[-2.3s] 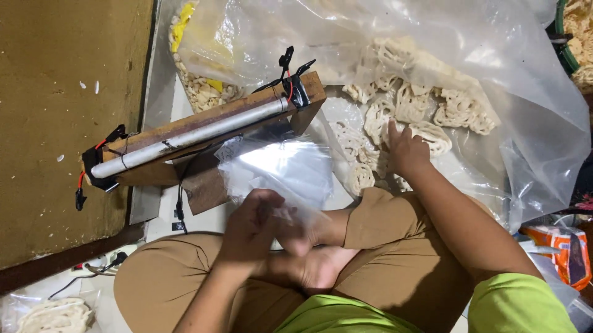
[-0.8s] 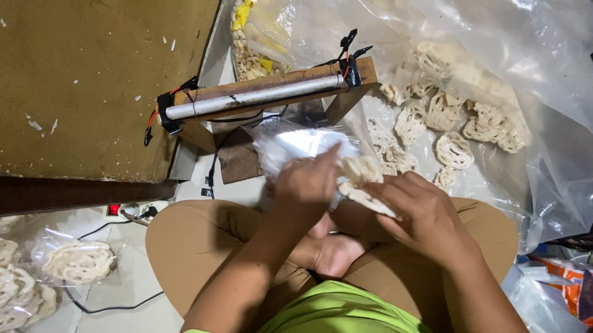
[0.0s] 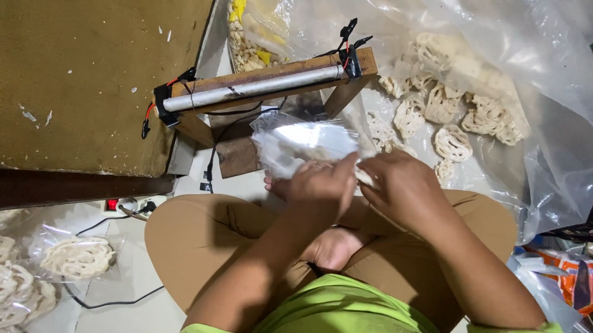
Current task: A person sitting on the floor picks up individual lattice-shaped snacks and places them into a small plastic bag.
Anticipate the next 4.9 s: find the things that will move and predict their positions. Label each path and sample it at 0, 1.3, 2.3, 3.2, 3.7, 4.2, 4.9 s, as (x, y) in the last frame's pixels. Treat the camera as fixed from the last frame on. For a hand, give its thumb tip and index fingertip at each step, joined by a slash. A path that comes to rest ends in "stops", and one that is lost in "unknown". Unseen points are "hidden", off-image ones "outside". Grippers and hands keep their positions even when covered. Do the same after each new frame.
small clear plastic bag: (310, 159) (321, 174) (292, 135) (303, 152) (297, 148) (207, 276) hidden
white lattice snacks: (357, 172) (323, 172) (290, 136) (303, 156) (296, 148) (212, 276) hidden
left hand: (348, 170)/(353, 160) (297, 167)/(299, 136) (257, 121)/(259, 118) (256, 114)/(261, 117) (263, 142)/(261, 141) (155, 236)/(135, 237) (339, 237)/(329, 191)
right hand: (369, 189)/(370, 177) (356, 169)/(356, 159) (330, 95)/(332, 100) (331, 93)/(336, 97) (379, 110)/(365, 112) (336, 190)/(328, 178) (331, 215)/(333, 216)

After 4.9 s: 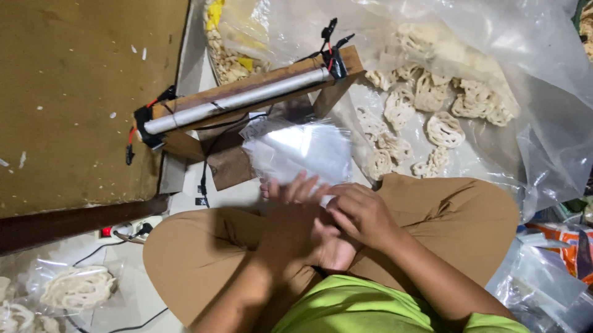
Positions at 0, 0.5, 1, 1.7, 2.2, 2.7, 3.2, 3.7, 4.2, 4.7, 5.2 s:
small clear plastic bag: (320, 196) (340, 192) (333, 190) (316, 189) (341, 165) (337, 170) (338, 169) (290, 177) (320, 180) (312, 171) (296, 152)
white lattice snacks: (399, 108) (399, 108) (401, 101) (436, 122) (416, 123) (383, 173) (350, 165) (278, 175) (318, 175) (308, 168) (295, 157)
left hand: (340, 230)/(325, 185) (318, 176)/(312, 176) (304, 173)/(308, 164) (295, 196)/(300, 188) (338, 145)/(341, 145) (338, 150)/(343, 140) (322, 165)/(326, 151) (326, 173)/(347, 165) (283, 189)/(301, 161) (278, 174)/(273, 157) (251, 121)/(253, 121)
right hand: (330, 209)/(332, 209) (371, 174)/(379, 176) (388, 118)/(414, 93) (451, 127)/(456, 122) (435, 132)/(426, 97) (372, 181)/(409, 166) (374, 179)/(369, 155) (333, 190)/(339, 190) (358, 178)/(349, 167) (354, 150)/(345, 131) (323, 89)/(324, 94)

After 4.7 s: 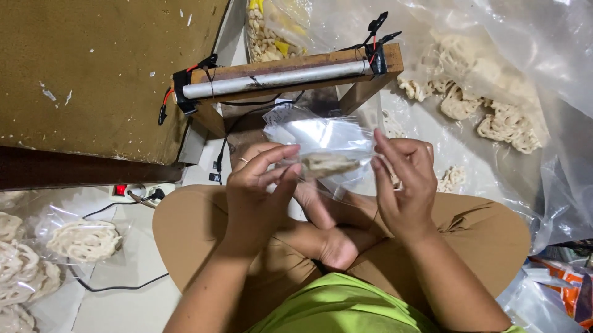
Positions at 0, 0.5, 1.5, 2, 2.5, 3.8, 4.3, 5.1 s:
small clear plastic bag: (334, 168) (320, 147) (304, 147) hidden hidden hidden hidden hidden
small clear plastic bag: hidden hidden hidden (339, 203) (361, 196) (354, 181) (349, 173) (344, 162)
white lattice snacks: (329, 166) (318, 152) (301, 144) hidden hidden hidden hidden hidden
white lattice snacks: hidden hidden hidden hidden hidden (458, 127) (393, 187) (397, 140)
left hand: (301, 166)/(299, 148) (283, 108)/(284, 109) (279, 149)/(281, 142) (344, 230)/(345, 206) (358, 200)/(356, 194) (342, 173)/(350, 173) (369, 175)/(359, 143) (325, 147)/(336, 122)
right hand: (378, 155)/(373, 134) (358, 90)/(358, 94) (389, 127)/(370, 135) (355, 224)/(352, 214) (361, 207)/(372, 201) (475, 148)/(474, 136) (415, 216)/(408, 179) (426, 157)/(436, 130)

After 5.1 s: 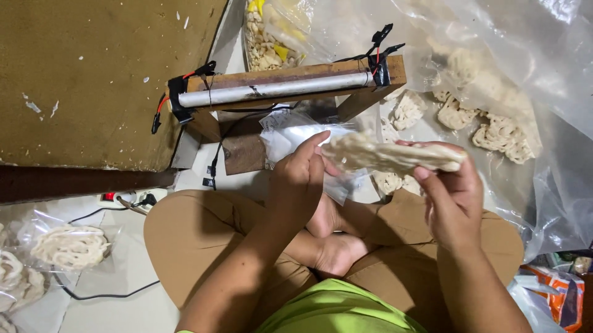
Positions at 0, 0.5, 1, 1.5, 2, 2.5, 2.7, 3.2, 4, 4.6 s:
small clear plastic bag: (335, 176) (362, 184) (347, 191) (335, 179) (319, 153) (318, 154) (316, 153) hidden hidden hidden
white lattice snacks: (389, 155) (367, 185) (345, 196) (334, 182) (317, 150) (318, 159) (316, 157) hidden hidden hidden
left hand: (316, 160)/(328, 134) (351, 183)/(368, 153) (313, 198)/(308, 191) (296, 170)/(290, 164) (289, 158)/(289, 155) (275, 118)/(280, 120) (272, 114)/(276, 115) (319, 193)/(316, 191) (230, 210)/(232, 201) (334, 216)/(330, 210)
right hand: (418, 174)/(428, 148) (383, 191)/(383, 187) (381, 201)/(400, 193) (391, 162)/(407, 158) (354, 136)/(357, 136) (355, 100)/(358, 104) (352, 99)/(357, 104) (354, 187)/(346, 168) (342, 218)/(335, 204) (362, 218)/(371, 216)

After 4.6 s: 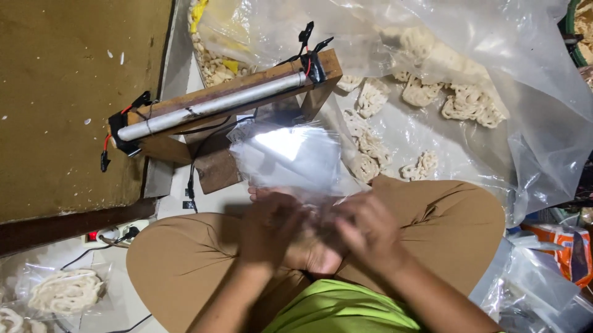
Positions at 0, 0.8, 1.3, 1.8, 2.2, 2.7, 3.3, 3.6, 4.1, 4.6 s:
small clear plastic bag: (317, 211) (326, 208) (333, 212) (323, 213) (320, 209) (318, 210) (322, 205) (332, 196) (315, 190) (331, 216)
white lattice snacks: hidden (379, 128) (371, 130) (373, 146) (371, 166) (385, 123) (385, 131) (394, 124) (374, 164) (334, 213)
left hand: (307, 215)/(303, 210) (320, 194)/(327, 186) (320, 215)/(326, 215) (309, 222)/(319, 211) (317, 215)/(316, 207) (308, 224)/(314, 209) (311, 208)/(312, 196) (322, 186)/(333, 181) (309, 163)/(308, 157) (321, 210)/(325, 187)
right hand: (333, 212)/(342, 207) (381, 140)/(383, 133) (373, 136)/(382, 132) (380, 146)/(382, 136) (377, 167)/(375, 157) (392, 118)/(395, 116) (397, 143)/(401, 133) (402, 136)/(406, 126) (409, 180)/(397, 165) (341, 219)/(341, 206)

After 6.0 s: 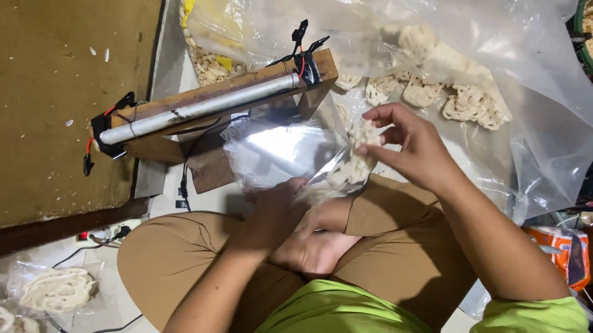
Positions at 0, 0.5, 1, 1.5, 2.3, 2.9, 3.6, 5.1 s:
small clear plastic bag: (326, 180) (339, 210) (302, 206) (323, 206) (307, 191) (329, 183) (303, 185) (270, 162)
white lattice snacks: (329, 185) (336, 214) (300, 208) (320, 208) (305, 193) (326, 185) (301, 186) (270, 169)
broken lattice snack piece: (362, 148) (353, 195) (311, 183) (330, 190) (311, 177) (333, 179) (299, 185) (261, 151)
left hand: (311, 207)/(303, 182) (338, 229)/(326, 196) (304, 213)/(293, 191) (323, 208)/(316, 182) (310, 198)/(293, 177) (317, 210)/(309, 175) (317, 227)/(293, 158) (219, 132)/(223, 131)
right hand: (364, 149)/(369, 112) (361, 179)/(369, 173) (408, 176)/(417, 179) (359, 182)/(359, 179) (385, 166)/(387, 152) (349, 160)/(359, 152) (346, 178)/(346, 172) (297, 102)/(300, 106)

